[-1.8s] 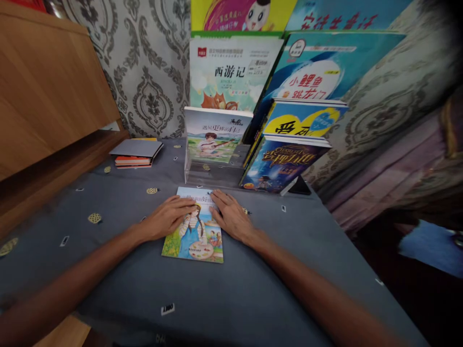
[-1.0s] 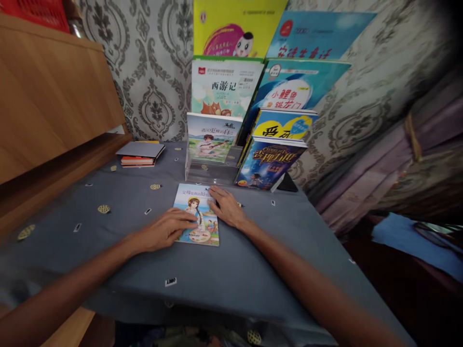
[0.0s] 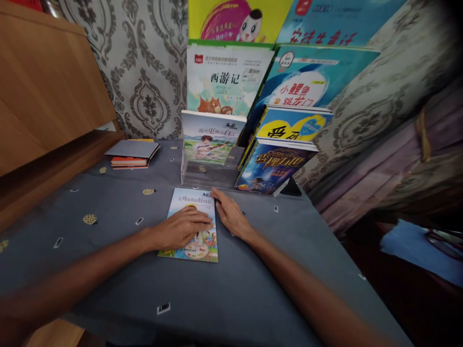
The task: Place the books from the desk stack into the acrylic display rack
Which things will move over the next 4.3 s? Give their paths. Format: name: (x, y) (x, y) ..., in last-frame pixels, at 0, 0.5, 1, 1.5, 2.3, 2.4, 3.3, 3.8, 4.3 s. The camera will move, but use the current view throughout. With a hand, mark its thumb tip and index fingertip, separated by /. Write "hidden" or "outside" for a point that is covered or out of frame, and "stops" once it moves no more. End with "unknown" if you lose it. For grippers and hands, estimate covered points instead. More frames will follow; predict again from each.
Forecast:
left hand: (197, 229)/(215, 231) (186, 201)/(194, 197) (185, 201)/(194, 196) (185, 201)/(195, 197) (185, 200)/(192, 195) (183, 199)/(190, 194) (174, 194)/(181, 189) (175, 193)/(185, 190) (178, 192)/(186, 191)
right hand: (218, 204)/(209, 188) (207, 205)/(199, 195) (211, 209)/(202, 199) (207, 263)/(190, 252) (207, 208)/(200, 198) (209, 207)/(202, 197) (208, 208)/(206, 197) (212, 205)/(207, 194) (215, 203)/(209, 193)

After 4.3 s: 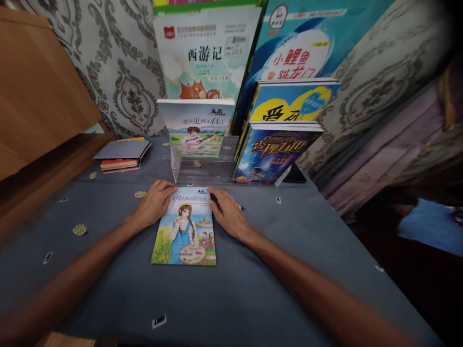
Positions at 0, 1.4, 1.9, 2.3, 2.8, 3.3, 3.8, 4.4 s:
left hand: (170, 193)/(179, 190) (200, 194)/(212, 191) (199, 220)/(215, 219) (191, 268)/(214, 264) (152, 280)/(177, 266) (146, 272)/(168, 262) (153, 253)/(170, 252) (166, 207)/(163, 197)
right hand: (210, 201)/(204, 190) (216, 196)/(212, 180) (215, 195)/(212, 181) (214, 198)/(209, 185) (211, 201)/(206, 192) (162, 230)/(157, 221) (187, 208)/(189, 192) (197, 228)/(198, 207)

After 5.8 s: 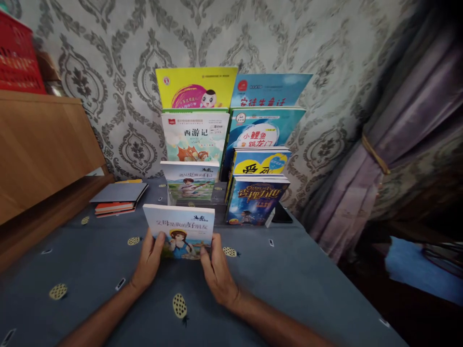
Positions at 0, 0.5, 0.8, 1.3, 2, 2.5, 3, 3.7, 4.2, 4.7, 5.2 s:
book with girl in straw hat on cover: (180, 234) (185, 224) (187, 213) (187, 172) (186, 167) (188, 176) (190, 177) stops
left hand: (163, 230)/(165, 223) (176, 223)/(174, 218) (178, 211)/(175, 207) (174, 172)/(175, 171) (169, 168)/(169, 172) (172, 172)/(169, 176) (171, 170)/(169, 173) (172, 173)/(170, 174) (170, 165)/(168, 165) (170, 168)/(168, 168) (170, 175)/(168, 175)
right hand: (203, 245)/(199, 240) (203, 232)/(201, 222) (204, 220)/(200, 215) (205, 181)/(203, 174) (206, 178)/(203, 173) (211, 184)/(207, 179) (206, 192)/(208, 176) (207, 188)/(208, 172) (207, 173)/(213, 149) (207, 176)/(212, 154) (207, 186)/(209, 168)

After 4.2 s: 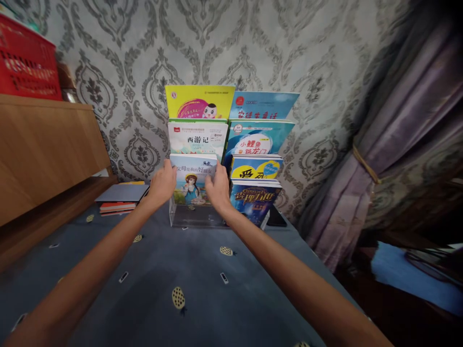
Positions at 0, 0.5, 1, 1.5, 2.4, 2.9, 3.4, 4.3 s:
left hand: (174, 168)/(171, 168) (173, 171)/(171, 170) (173, 177)/(172, 177) (173, 173)/(173, 174) (172, 174)/(172, 175) (172, 178)/(173, 180) (173, 182)/(174, 179) (138, 204)/(135, 197)
right hand: (207, 176)/(213, 154) (207, 179)/(212, 159) (207, 188)/(209, 172) (208, 185)/(208, 175) (209, 190)/(210, 174) (208, 194)/(211, 175) (207, 198)/(211, 179) (194, 245)/(186, 231)

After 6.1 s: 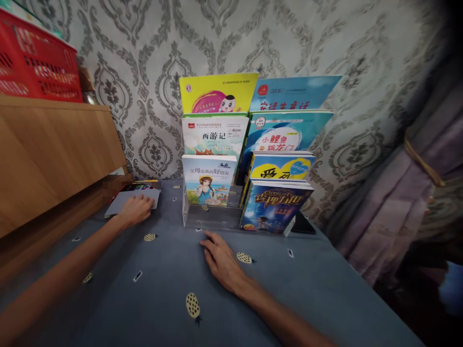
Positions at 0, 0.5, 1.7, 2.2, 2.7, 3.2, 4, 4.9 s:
plain gray notebook: (134, 201) (136, 207) (170, 295) (174, 287) (180, 285) (179, 287) (182, 278) (186, 271)
left hand: (147, 210)/(151, 205) (135, 219)/(146, 211) (193, 332)/(192, 292) (163, 256)/(167, 242) (160, 254)/(167, 241) (160, 254)/(167, 241) (178, 283)/(188, 264) (186, 273)/(196, 254)
right hand: (206, 250)/(197, 244) (205, 250)/(197, 244) (193, 264)/(187, 257) (193, 271)/(187, 260) (155, 298)/(158, 262) (202, 286)/(201, 256) (197, 327)/(187, 298) (209, 305)/(198, 289)

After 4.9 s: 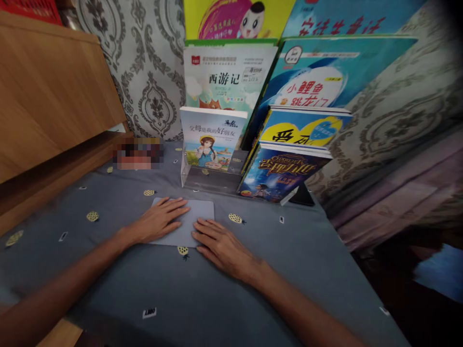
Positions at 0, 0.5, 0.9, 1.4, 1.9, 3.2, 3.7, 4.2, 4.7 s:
plain gray notebook: (179, 222) (179, 223) (177, 222) (178, 217) (179, 216) (184, 231) stops
left hand: (180, 224)/(191, 210) (176, 215)/(184, 207) (180, 237)/(183, 225) (178, 239)/(185, 234) (175, 229)/(176, 234) (166, 208)/(167, 207) (167, 208)/(175, 200) (170, 208)/(175, 200) (173, 208)/(180, 201)
right hand: (197, 249)/(189, 237) (172, 263)/(165, 247) (200, 235)/(195, 233) (195, 241)/(195, 231) (202, 232)/(200, 230) (204, 220)/(207, 200) (167, 220)/(162, 206) (190, 216)/(192, 200) (205, 206)/(202, 194)

